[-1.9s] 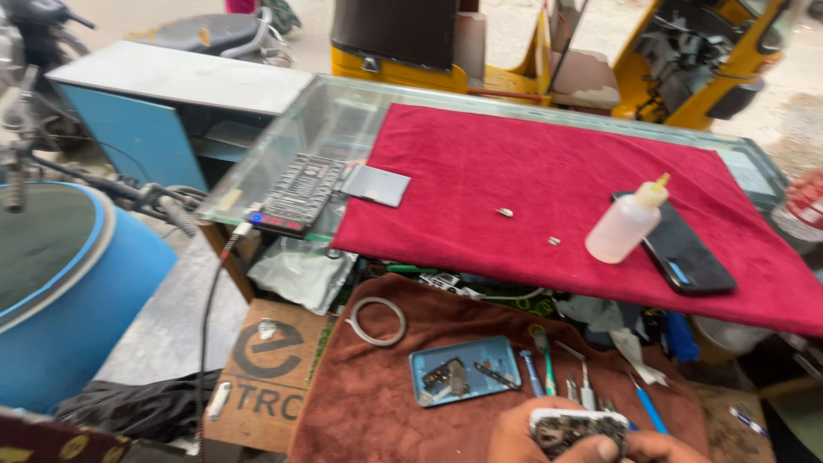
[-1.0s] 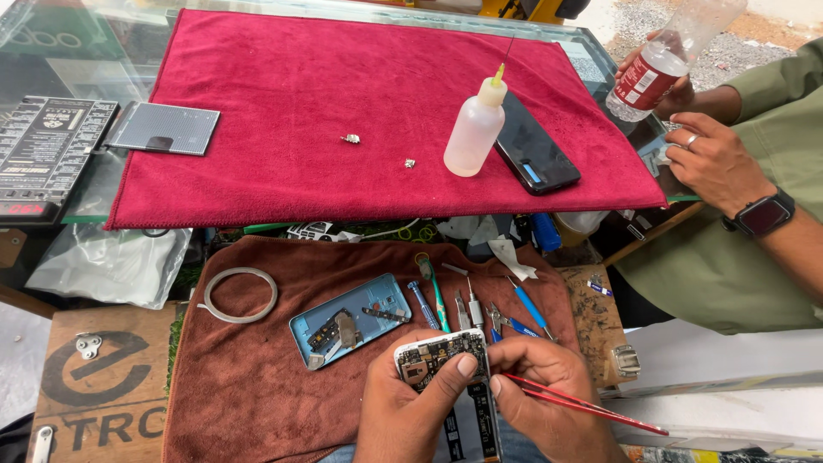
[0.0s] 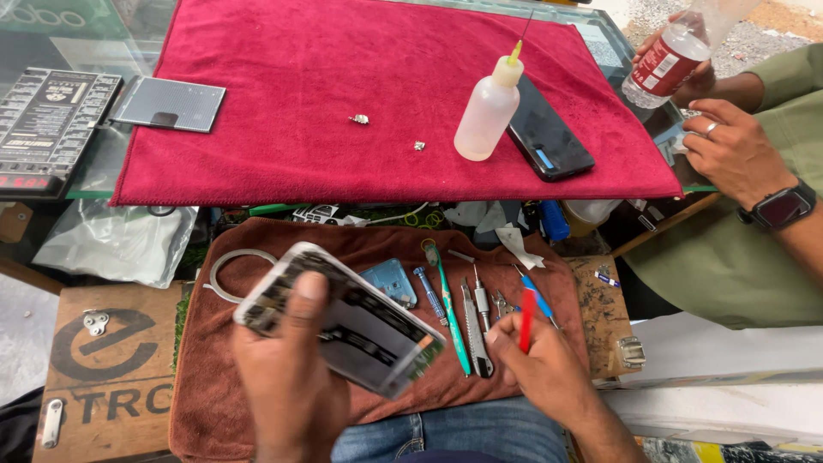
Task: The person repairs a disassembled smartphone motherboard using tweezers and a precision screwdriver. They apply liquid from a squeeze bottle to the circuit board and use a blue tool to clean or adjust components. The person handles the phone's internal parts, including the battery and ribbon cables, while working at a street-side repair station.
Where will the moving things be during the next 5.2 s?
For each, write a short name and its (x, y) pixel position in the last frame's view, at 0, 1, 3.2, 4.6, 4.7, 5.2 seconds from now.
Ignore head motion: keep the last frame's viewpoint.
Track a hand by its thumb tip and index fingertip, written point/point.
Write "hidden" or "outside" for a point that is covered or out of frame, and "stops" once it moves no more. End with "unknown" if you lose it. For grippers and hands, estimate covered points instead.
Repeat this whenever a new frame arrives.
opened white smartphone: (341, 322) (373, 311) (462, 317) (442, 344) (445, 345) (433, 350)
red tweezers: (527, 319) (460, 306) (455, 320) stops
black and orange ribbon cable with small green board: (379, 315) (403, 304) hidden hidden hidden (454, 380)
left hand: (312, 286)/(318, 275) (289, 278)/(316, 261) (452, 347)/(458, 307) (440, 339)/(443, 302) (442, 339)/(444, 301) (426, 326)/(425, 289)
right hand: (495, 334)/(491, 343) (468, 346)/(471, 325) unknown

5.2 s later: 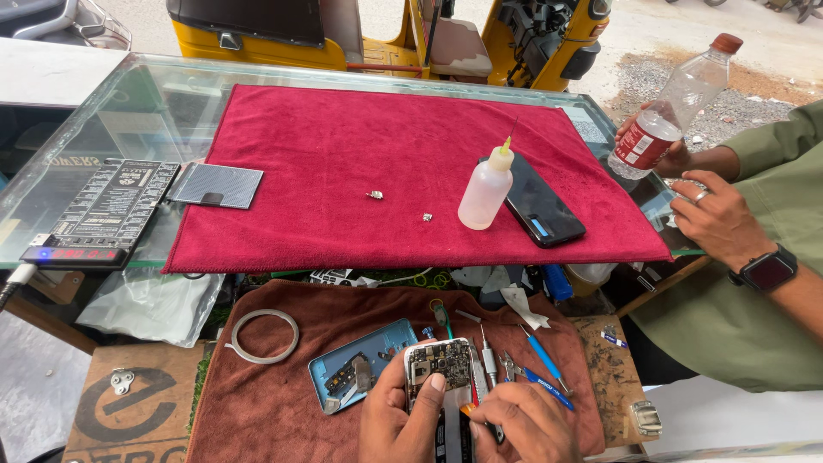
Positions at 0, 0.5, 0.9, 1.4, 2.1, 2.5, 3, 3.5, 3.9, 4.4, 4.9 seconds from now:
opened white smartphone: (444, 401) (447, 400) (451, 399) (461, 400) (449, 409) (453, 408) (429, 403) (417, 380) (413, 389) (429, 390) (449, 396)
black and orange ribbon cable with small green board: (464, 431) hidden hidden hidden (470, 437) (474, 431) (459, 406) (449, 378) (439, 385) (449, 389) (474, 401)
left hand: (437, 377)/(435, 342) (442, 374)/(448, 347) (448, 373)/(454, 344) (456, 381)/(465, 353) (444, 378)/(449, 349) (446, 382)/(453, 354) (404, 359)/(409, 335) (367, 357)/(407, 311) (370, 357)/(418, 328) (388, 355)/(440, 333) (420, 361)/(460, 341)
right hand: (477, 427)/(482, 409) (672, 206)/(664, 198) (671, 208)/(666, 201) (673, 204)/(667, 195) (575, 361)/(567, 329) (622, 299)/(633, 261) (499, 445)/(491, 395) (494, 442)/(483, 407) (470, 443)/(466, 426) (475, 424)/(474, 370) (498, 408)/(493, 386)

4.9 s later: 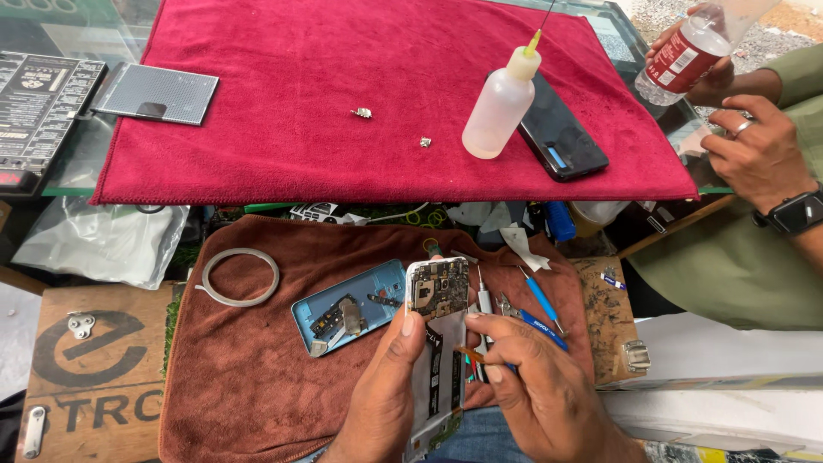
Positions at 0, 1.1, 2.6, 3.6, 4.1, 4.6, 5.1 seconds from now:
opened white smartphone: (437, 354) (412, 348) (462, 398) (464, 393) (452, 387) (459, 358) (430, 366)
red tweezers: hidden (462, 319) (627, 343) (600, 328) (602, 339) (597, 327) (598, 326)
black and orange ribbon cable with small green board: (465, 360) (456, 363) (496, 445) (498, 445) (489, 434) (487, 412) (471, 391)
left hand: (407, 316)/(452, 293) (397, 317)/(396, 281) (476, 369)/(480, 344) (478, 362)/(481, 344) (461, 346)/(463, 332) (477, 357)/(471, 335) (428, 317)/(429, 310)
right hand: (493, 368)/(488, 345) (468, 345)/(472, 344) (568, 356)/(581, 328) (567, 343)/(574, 322) (564, 355)/(572, 338) (564, 347)/(568, 327) (574, 340)/(572, 319)

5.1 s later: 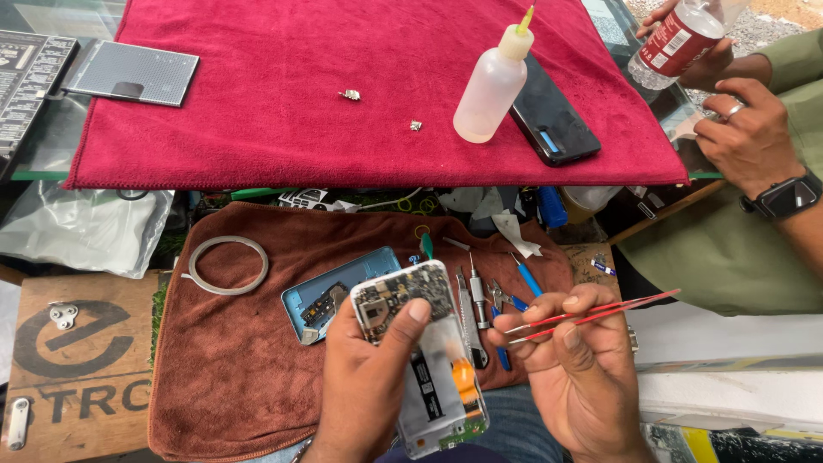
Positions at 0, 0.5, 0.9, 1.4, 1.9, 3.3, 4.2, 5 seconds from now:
opened white smartphone: (422, 358) (406, 346) (410, 347) (403, 344) (354, 319) (337, 381) stops
red tweezers: (594, 314) (533, 350) (506, 396) (508, 416) (510, 447) (550, 349) (494, 284) (559, 324)
black and orange ribbon cable with small green board: (464, 382) (455, 366) (467, 376) (468, 383) (453, 388) (472, 349) (412, 299) (436, 305)
left hand: (420, 307)/(420, 300) (402, 303)/(404, 293) (426, 321)/(420, 304) (414, 312)/(412, 298) (342, 275)/(337, 268) (442, 346)/(439, 314) (425, 316)/(425, 280) (443, 331)/(452, 309)
right hand: (570, 329)/(568, 307) (484, 376)/(482, 335) (444, 380)/(471, 317) (468, 361)/(464, 354) (477, 411)/(470, 397) (497, 348)/(495, 336) (483, 296)/(473, 302) (515, 331)/(522, 307)

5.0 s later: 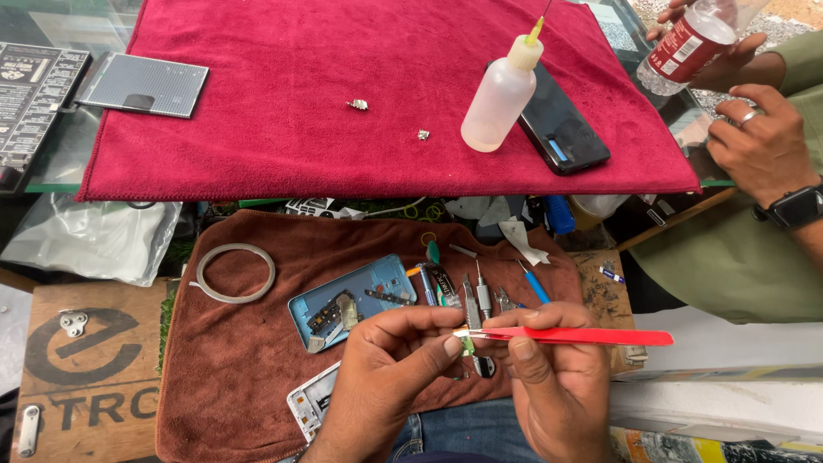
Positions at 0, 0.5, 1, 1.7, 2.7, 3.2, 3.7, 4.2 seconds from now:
red tweezers: (568, 336) (561, 346) (527, 283) (514, 291) stops
black and orange ribbon cable with small green board: (444, 315) (446, 316) (426, 307) (408, 310) (444, 323) stops
squeeze bottle with yellow needle tip: (500, 100) (500, 100) (500, 100) (500, 100) (550, 293) stops
left hand: (451, 342)/(460, 320) (445, 329)/(458, 323) (418, 329)/(422, 317) (414, 320)/(416, 314) (446, 328)/(433, 283) (447, 331)/(421, 276) stops
right hand: (524, 343)/(530, 318) (516, 344)/(522, 325) (518, 307)/(527, 284) (507, 220)/(543, 183) (549, 317)/(556, 266) (552, 321)/(534, 277) stops

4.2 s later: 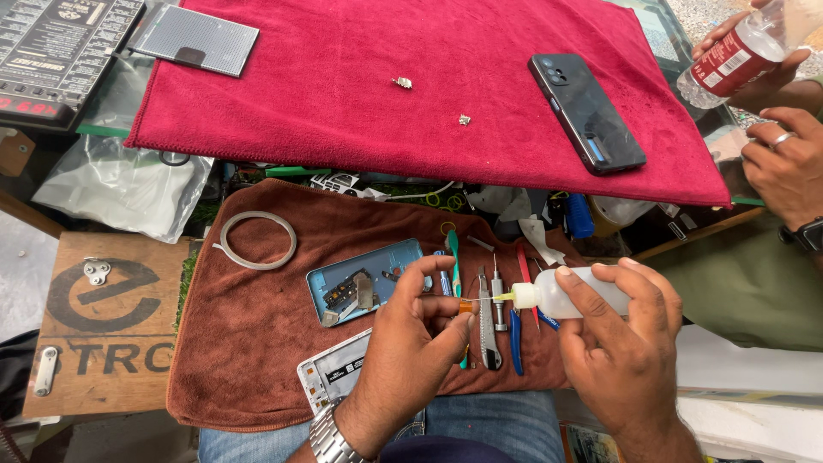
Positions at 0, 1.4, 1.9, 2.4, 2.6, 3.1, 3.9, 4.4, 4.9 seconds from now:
black and orange ribbon cable with small green board: (465, 311) (445, 324) (449, 327) (452, 323) (454, 323) (453, 322) (440, 311) (442, 316) (443, 320)
squeeze bottle with yellow needle tip: (570, 293) (539, 117) stops
blue-handled metal scraper tool: (566, 287) (566, 287) (563, 284) (573, 301) (590, 276) (658, 269) (509, 317) (511, 329) (513, 339)
left hand: (468, 318)/(450, 264) (452, 307)/(445, 305) (457, 319)/(451, 303) (458, 320)/(450, 284) (458, 321)/(457, 296) (459, 321)/(461, 301) (448, 313)/(453, 296) unknown
right hand: (580, 319)/(560, 276) (579, 316)/(595, 304) (558, 304)/(566, 295) (582, 305)/(568, 304) (600, 284)/(585, 279) (646, 278)/(632, 266) (483, 314)/(488, 298) unknown

